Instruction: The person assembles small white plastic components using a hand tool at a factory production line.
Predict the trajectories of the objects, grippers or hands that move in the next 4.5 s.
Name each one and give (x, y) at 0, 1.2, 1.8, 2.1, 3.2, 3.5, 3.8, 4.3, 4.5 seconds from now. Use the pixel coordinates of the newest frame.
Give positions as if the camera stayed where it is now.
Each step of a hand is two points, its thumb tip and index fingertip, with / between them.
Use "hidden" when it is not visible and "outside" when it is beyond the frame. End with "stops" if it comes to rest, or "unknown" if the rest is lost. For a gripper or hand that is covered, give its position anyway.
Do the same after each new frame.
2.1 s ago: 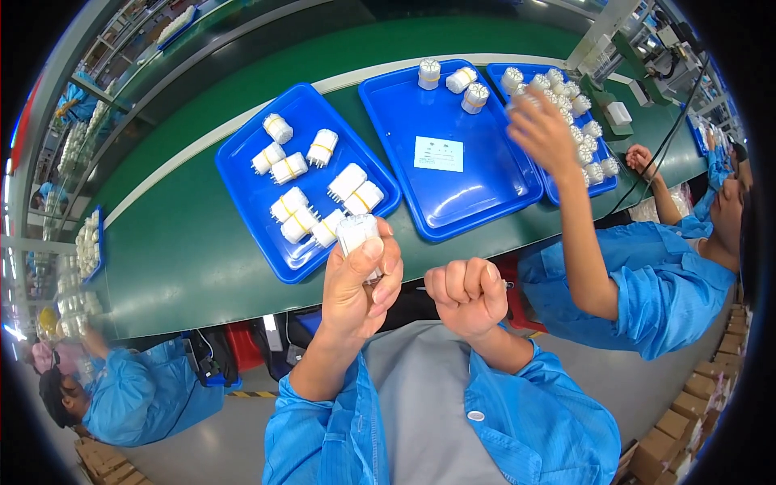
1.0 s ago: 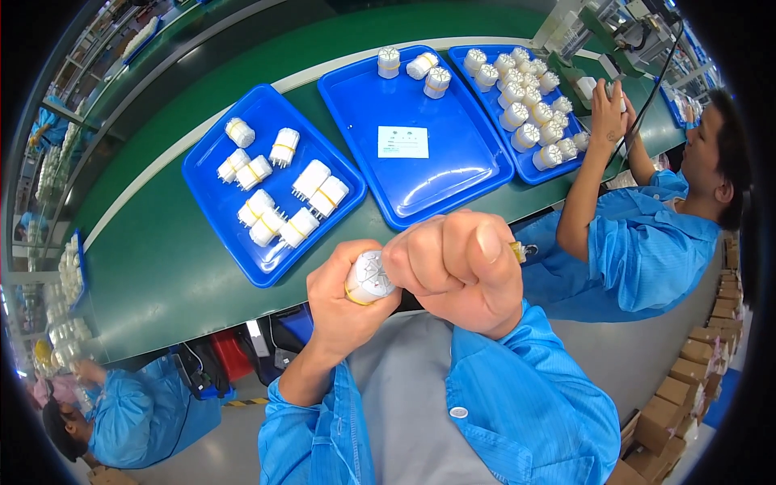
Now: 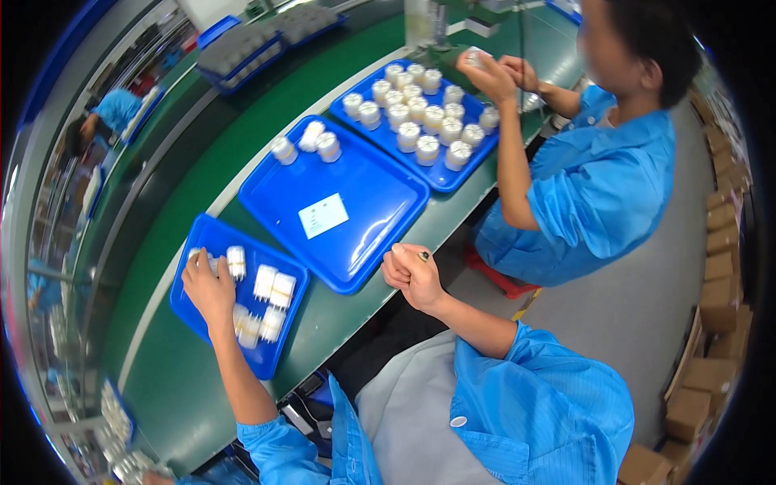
white plastic bundle with yellow band: (329, 147) (351, 198) (287, 374) (270, 422) (284, 420) (253, 372) (247, 360) (247, 348) (243, 349)
yellow-handled pick tool: (422, 256) (426, 240) (374, 328) (399, 342) (391, 347) (389, 349) (381, 342) (375, 338) (372, 339)
left hand: (221, 260)/(201, 250) (330, 193)/(337, 186) (288, 394)/(282, 349) (265, 448)/(263, 405) (284, 408)/(260, 432) (265, 386)/(244, 358) (242, 376)/(244, 335) (237, 361)/(247, 322) (230, 365)/(242, 321)
right hand: (397, 246)/(410, 273) (396, 240)/(393, 231) (377, 317)/(358, 328) (400, 315)/(398, 348) unknown

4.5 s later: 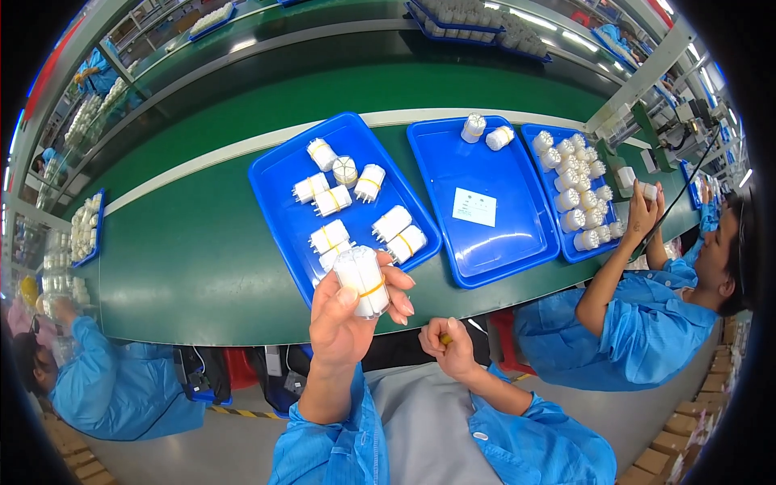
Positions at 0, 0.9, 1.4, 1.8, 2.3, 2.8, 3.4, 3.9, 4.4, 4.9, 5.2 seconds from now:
white plastic bundle with yellow band: (361, 281) (350, 266) (351, 267) (351, 274) (354, 278) (350, 282) (316, 177) stops
white plastic bundle with yellow band: (473, 129) (473, 129) (473, 129) (473, 129) (473, 129) (473, 129) (473, 129) (473, 125) (472, 155) (466, 216) (474, 237)
yellow-handled pick tool: (445, 338) (456, 326) (453, 326) (453, 326) (453, 325) (459, 322) (466, 317) (497, 302) stops
left hand: (346, 292)/(382, 252) (329, 267)/(356, 228) (334, 267)/(352, 232) (324, 272)/(352, 232) (324, 276)/(353, 230) (333, 280)/(351, 233) (333, 206)/(311, 174) (479, 137)/(481, 110) (477, 153)/(475, 140) (463, 219)/(485, 197) (478, 260)/(485, 205)
right hand: (452, 318)/(439, 346) (466, 305)/(447, 337) (464, 305)/(446, 335) unknown

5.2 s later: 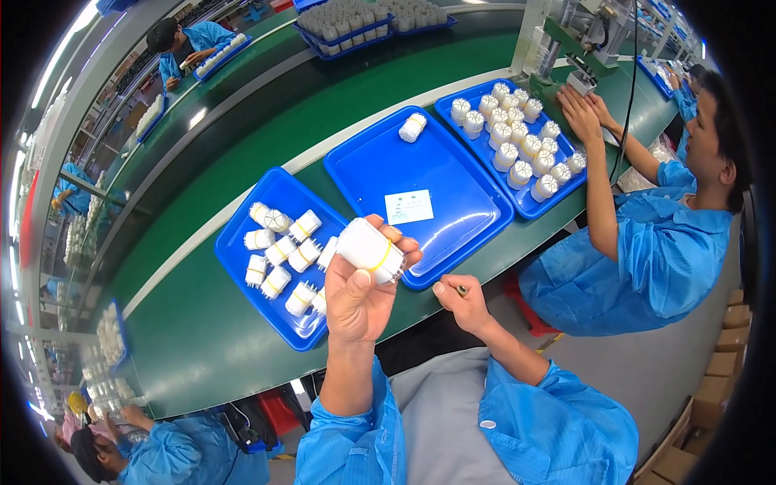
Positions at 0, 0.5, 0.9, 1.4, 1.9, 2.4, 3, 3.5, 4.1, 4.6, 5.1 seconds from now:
white plastic bundle with yellow band: (370, 251) (376, 273) (394, 288) (395, 293) (394, 299) (397, 306) (396, 302) (391, 296) stops
yellow-handled pick tool: (461, 290) (459, 290) (458, 290) (460, 291) (445, 308) (432, 307) (423, 296) (419, 305) (412, 304) (424, 284) (412, 296)
left hand: (364, 276)/(375, 215) (393, 305)/(364, 251) (413, 290)/(406, 287) (396, 283)/(410, 278) (409, 290)/(400, 283) (403, 299)/(400, 294) (404, 298)/(402, 286) (398, 298)/(383, 278) (402, 301)/(391, 277) (399, 293)/(381, 266) (408, 299)/(385, 272)

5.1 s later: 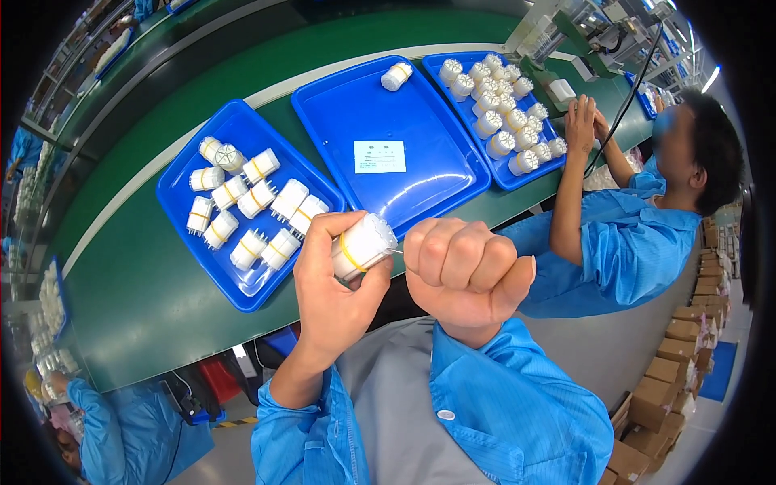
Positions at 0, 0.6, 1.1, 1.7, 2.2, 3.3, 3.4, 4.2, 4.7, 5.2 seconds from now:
white plastic bundle with yellow band: (363, 246) (363, 243) (326, 255) (325, 263) (320, 267) (358, 283) (356, 283) (314, 258) (182, 193) (189, 192)
yellow-handled pick tool: (399, 252) (401, 237) (392, 263) (384, 286) (383, 292) (484, 250) (487, 248) (502, 231) (486, 240) (467, 214)
left hand: (381, 256)/(360, 222) (386, 254)/(369, 224) (322, 254)/(337, 225) (320, 275)/(334, 214) (305, 270)/(334, 216) (379, 281)/(366, 256) (379, 280)/(365, 255) (337, 262)/(312, 230) (196, 195)/(174, 186) (386, 159)/(384, 129)
right hand: (542, 267)/(477, 288) (524, 195)/(484, 245) (501, 229)/(470, 271) (462, 253)/(444, 289) (455, 255)/(440, 293) (467, 219)/(449, 282) (460, 213)/(446, 278) (487, 199)/(463, 254) (472, 217)/(464, 251) (449, 202)/(452, 221)

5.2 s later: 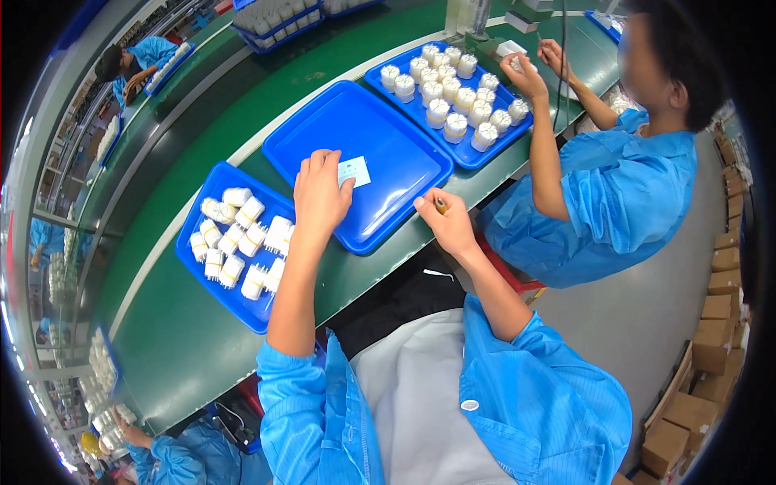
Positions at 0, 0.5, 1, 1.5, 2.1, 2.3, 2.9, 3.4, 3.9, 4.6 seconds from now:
yellow-handled pick tool: (439, 205) (430, 203) (440, 200) (419, 212) (424, 211) (420, 213) (424, 222) (431, 223) (437, 220) (438, 217)
pale blue paper label: (350, 173) (348, 179) (356, 344) hidden hidden hidden hidden hidden hidden hidden
left hand: (350, 178)/(340, 153) (346, 176)/(336, 164) (354, 338)/(349, 330) (360, 409)/(362, 399) (343, 410)/(344, 400) (352, 405)/(351, 395) (356, 410)/(358, 403) (357, 409)/(355, 401) (362, 383)/(353, 374) (388, 383)/(379, 375)
right hand: (417, 199)/(427, 215) (410, 199)/(424, 215) (415, 197)/(429, 215) (400, 209)/(411, 226) (405, 208)/(417, 225) (402, 211)/(417, 227) (405, 219)/(417, 234) (409, 221)/(420, 235) (414, 222)/(429, 235) (414, 219)/(430, 232)

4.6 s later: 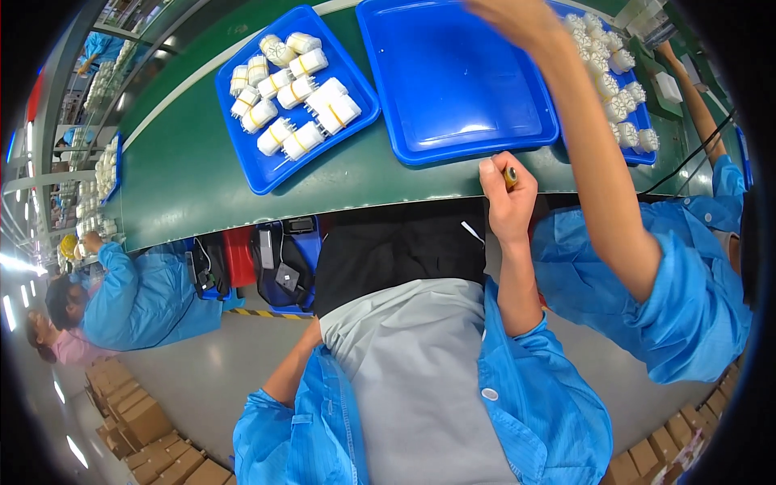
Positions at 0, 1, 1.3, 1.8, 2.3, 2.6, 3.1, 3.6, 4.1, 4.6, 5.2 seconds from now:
white plastic bundle with yellow band: (579, 103) (579, 103) (579, 103) (579, 103) (579, 103) (579, 103) (579, 103) (579, 103) (579, 103) (579, 106) (488, 87)
yellow-handled pick tool: (509, 177) (505, 180) (502, 180) (509, 178) (503, 180) (505, 181) (430, 263) (486, 263) (515, 245) (584, 107) (507, 90)
left hand: (359, 301)/(356, 287) (331, 307)/(331, 289) (337, 289)/(338, 272) (323, 305)/(326, 290) (315, 262)/(317, 253) (355, 272)/(368, 254) (322, 288)/(341, 258) (374, 255)/(374, 248) (383, 231)/(385, 223) (373, 207)/(372, 197) (371, 257)/(368, 243)
right hand: (483, 162)/(491, 186) (483, 164)/(489, 186) (479, 162)/(487, 187) (484, 163)/(491, 185) (480, 164)/(486, 186) (480, 166)/(488, 189) (426, 265)/(429, 251) (485, 262)/(489, 253) (506, 229)/(510, 227) (576, 104)/(598, 108) (485, 88)/(509, 79)

